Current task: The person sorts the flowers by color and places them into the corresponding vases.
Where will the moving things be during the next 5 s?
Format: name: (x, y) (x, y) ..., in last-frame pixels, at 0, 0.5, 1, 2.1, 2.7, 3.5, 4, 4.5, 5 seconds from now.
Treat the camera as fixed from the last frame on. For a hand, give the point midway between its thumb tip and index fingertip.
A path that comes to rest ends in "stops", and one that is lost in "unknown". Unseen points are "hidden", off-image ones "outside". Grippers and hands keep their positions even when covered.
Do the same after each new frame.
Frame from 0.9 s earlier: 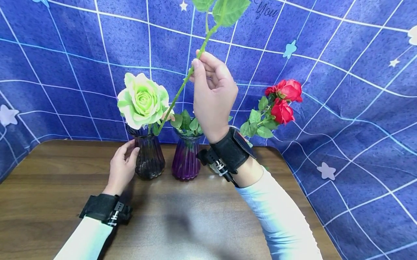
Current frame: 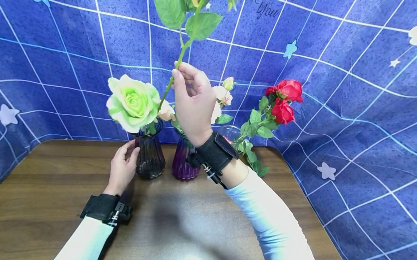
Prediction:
pale green rose with long stem: (184, 48) (175, 57) (171, 71) (166, 74) (160, 90) (155, 108) (153, 113) (150, 116) (147, 117)
right hand: (171, 70) (163, 83) (159, 93) (156, 95) (151, 110) (148, 121) (149, 125) (150, 131) (148, 132)

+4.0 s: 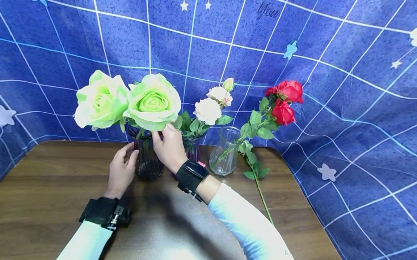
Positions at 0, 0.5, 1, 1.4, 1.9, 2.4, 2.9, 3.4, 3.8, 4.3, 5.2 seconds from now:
right hand: (148, 126) (149, 133) (147, 134) (148, 132) (149, 133) (151, 136) (188, 140) (239, 143) (262, 160) (269, 173) (258, 188)

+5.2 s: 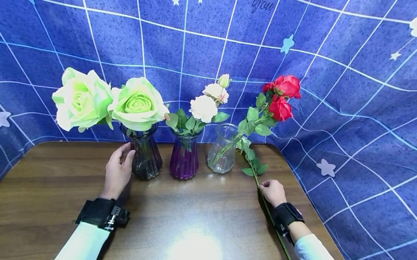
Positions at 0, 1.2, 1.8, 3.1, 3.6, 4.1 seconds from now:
pale green rose with long stem: (255, 176) (256, 176) (261, 175) (307, 147) (325, 132) (334, 119)
right hand: (256, 186) (258, 189) (260, 188) (294, 163) (307, 150) (303, 138)

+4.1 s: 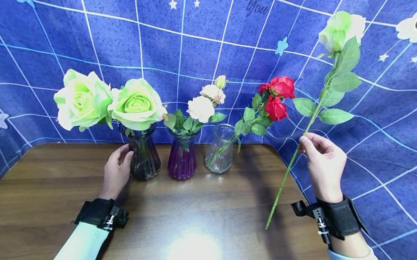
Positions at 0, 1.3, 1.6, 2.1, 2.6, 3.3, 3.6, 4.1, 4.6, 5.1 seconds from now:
pale green rose with long stem: (316, 113) (244, 61) (232, 44) (213, 19) (188, 3) (172, 5) (169, 7) (175, 19) (173, 36) (171, 49)
right hand: (297, 136) (228, 92) (216, 75) (195, 52) (175, 34) (159, 38) (156, 42) (159, 53) (158, 65) (156, 78)

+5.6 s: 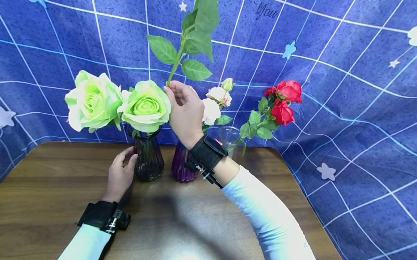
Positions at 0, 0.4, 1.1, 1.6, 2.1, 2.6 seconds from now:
pale green rose with long stem: (177, 62) (173, 75) (170, 89) (171, 95) (170, 99) (171, 102)
right hand: (163, 88) (161, 97) (156, 114) (155, 119) (153, 125) (152, 127)

